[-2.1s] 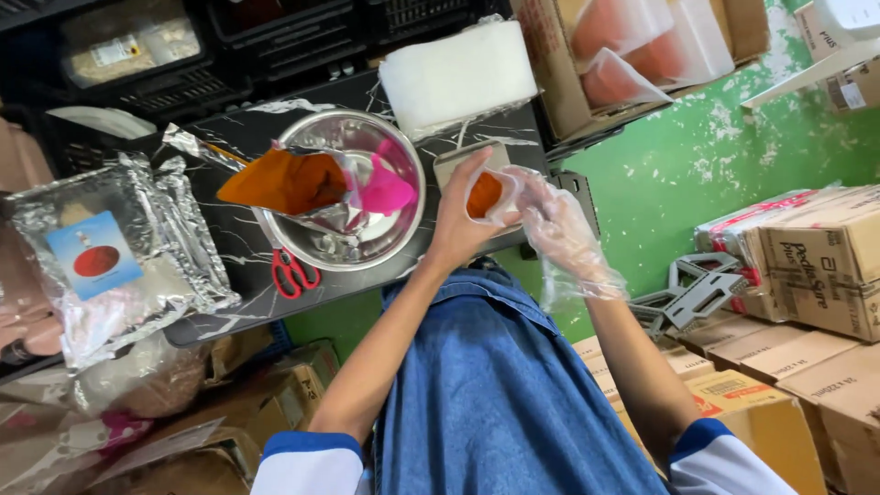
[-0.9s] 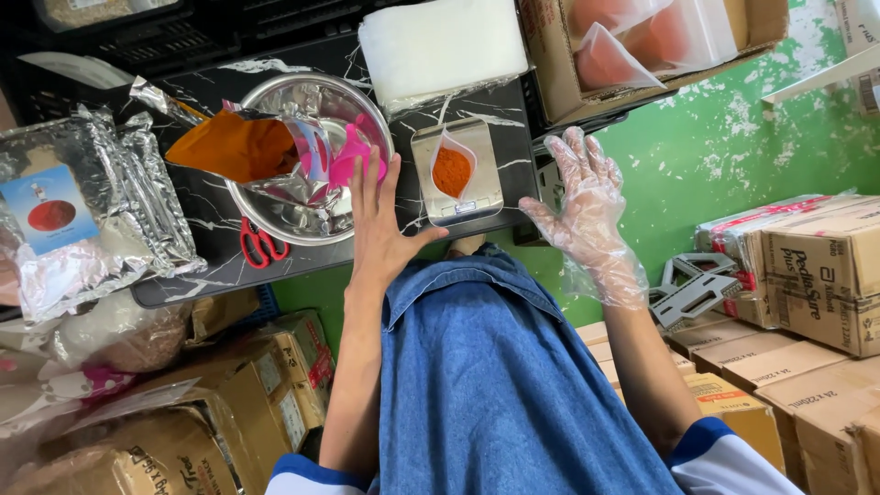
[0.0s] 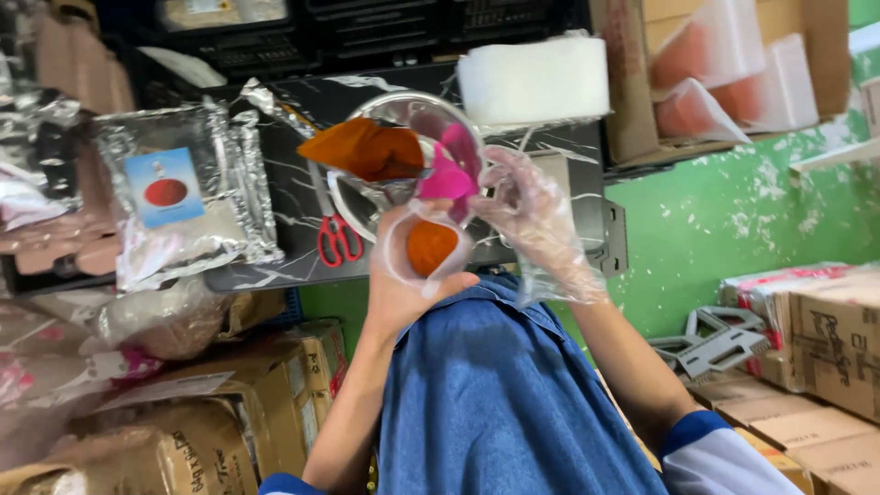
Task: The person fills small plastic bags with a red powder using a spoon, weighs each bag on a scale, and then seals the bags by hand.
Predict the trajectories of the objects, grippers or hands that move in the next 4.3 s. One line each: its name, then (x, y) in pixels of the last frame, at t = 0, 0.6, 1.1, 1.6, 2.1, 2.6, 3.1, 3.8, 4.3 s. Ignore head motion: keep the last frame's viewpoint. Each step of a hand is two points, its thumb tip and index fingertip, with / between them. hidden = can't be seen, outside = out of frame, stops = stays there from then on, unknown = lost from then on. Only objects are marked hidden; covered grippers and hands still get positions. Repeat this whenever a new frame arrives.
small plastic bag of red powder: (426, 247) (299, 241) (292, 206) (328, 188) (330, 190) (302, 210) (446, 229) (563, 193) (559, 189)
long-handled metal spoon: hidden (394, 146) (414, 159) (409, 186) (406, 175) (401, 164) hidden hidden hidden
left hand: (470, 285)/(417, 209) (351, 250)/(284, 205) (342, 216)/(272, 175) (372, 195)/(301, 154) (381, 191)/(288, 156) (357, 213)/(276, 171) (502, 278)/(444, 164) (593, 224)/(568, 150) (523, 234)/(488, 165)
right hand: (458, 209)/(482, 153) (406, 137)/(397, 150) (475, 150)/(460, 167) (490, 197)/(471, 221) (395, 249)/(385, 243) (432, 167)/(427, 192) (530, 145)/(541, 97) (713, 194)/(719, 149) (643, 215)/(680, 171)

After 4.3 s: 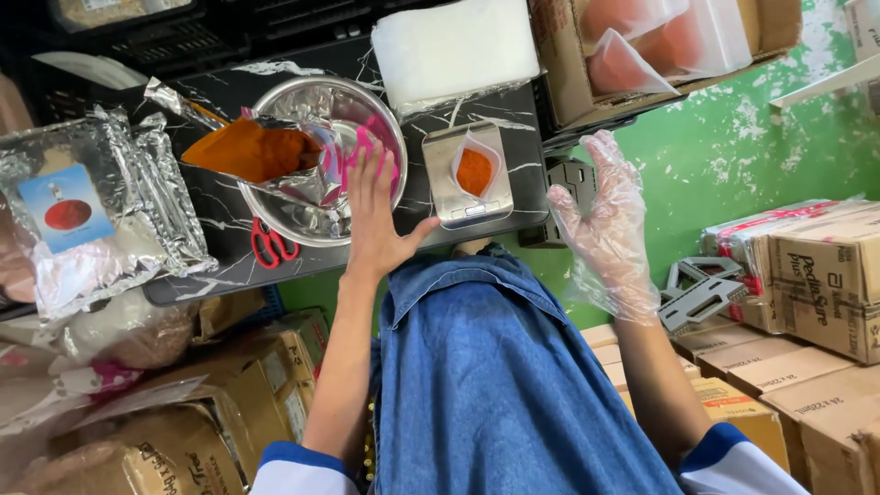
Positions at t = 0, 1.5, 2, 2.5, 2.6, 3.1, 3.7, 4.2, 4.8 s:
small plastic bag of red powder: (474, 168) (288, 262) (147, 262) (156, 239) (157, 237) (170, 220) (196, 196) (206, 193) (209, 256)
long-handled metal spoon: hidden hidden (278, 154) (287, 156) (293, 158) (306, 153) (214, 242) (193, 238) hidden
left hand: (446, 218)/(391, 151) (349, 272)/(268, 201) (201, 251)/(112, 224) (208, 243)/(115, 200) (208, 239)/(113, 197) (220, 227)/(128, 183) (235, 211)/(139, 166) (242, 206)/(149, 167) (254, 297)/(216, 200)
right hand: (550, 191)/(590, 137) (351, 209)/(352, 139) (288, 135)/(288, 151) (335, 149)/(343, 149) (346, 152)/(362, 155) (385, 137)/(380, 169) (293, 266)/(308, 283) (228, 278)/(251, 285) (273, 203)/(273, 189)

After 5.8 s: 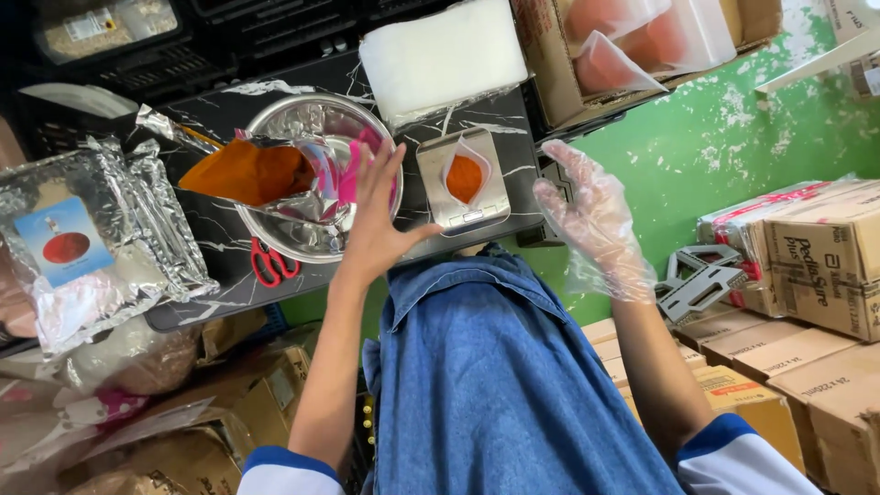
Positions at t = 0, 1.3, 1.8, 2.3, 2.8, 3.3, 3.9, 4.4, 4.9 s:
small plastic bag of red powder: (465, 175) (471, 171) (313, 289) (134, 289) (149, 239) (167, 231) (221, 216) (162, 252) (419, 230)
long-handled metal spoon: hidden hidden hidden hidden (297, 178) (305, 175) (198, 268) (290, 194) hidden
left hand: (450, 236)/(405, 146) (500, 207)/(465, 122) (380, 319)/(318, 220) (194, 280)/(123, 244) (216, 244)/(135, 196) (225, 237)/(148, 195) (266, 217)/(170, 190) (220, 243)/(112, 216) (469, 257)/(413, 169)
right hand: (535, 186)/(547, 147) (545, 194)/(563, 155) (344, 220)/(337, 157) (253, 175)/(260, 182) (364, 162)/(363, 202) (387, 156)/(378, 193) (263, 286)/(243, 291) (325, 206)/(331, 221) (467, 208)/(443, 191)

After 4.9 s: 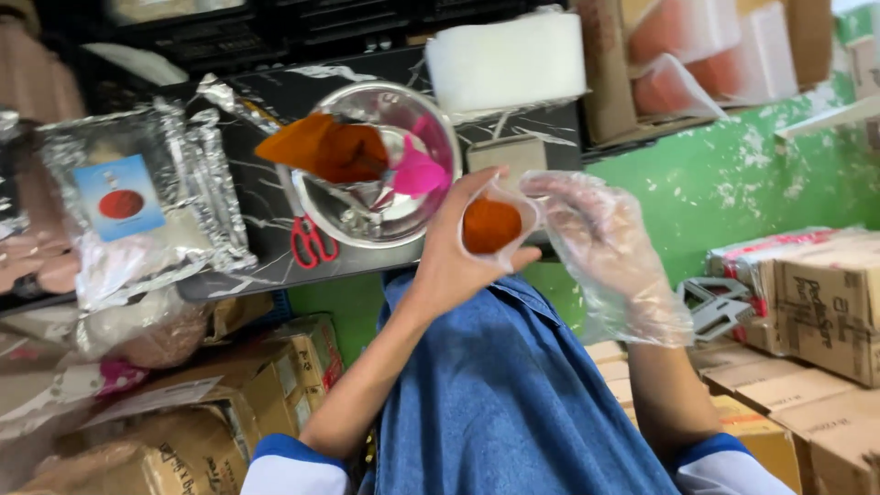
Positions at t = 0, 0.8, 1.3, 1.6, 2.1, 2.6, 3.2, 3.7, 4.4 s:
small plastic bag of red powder: (496, 224) (528, 181) (528, 181) (528, 181) (526, 189) (555, 193) (512, 223) (464, 196) (394, 191)
left hand: (541, 256)/(498, 165) (493, 235)/(464, 156) (490, 236)/(460, 158) (471, 197)/(483, 143) (516, 169)/(518, 163) (499, 163)/(496, 158) (521, 204)/(483, 203) (412, 176)/(422, 227) (337, 177)/(378, 183)
right hand: (547, 208)/(524, 190) (579, 209)/(601, 160) (582, 214)/(606, 167) (599, 208)/(612, 173) (524, 216)/(539, 220) (608, 184)/(607, 182) (531, 198)/(550, 175) (500, 174)/(503, 178) (445, 187)/(456, 171)

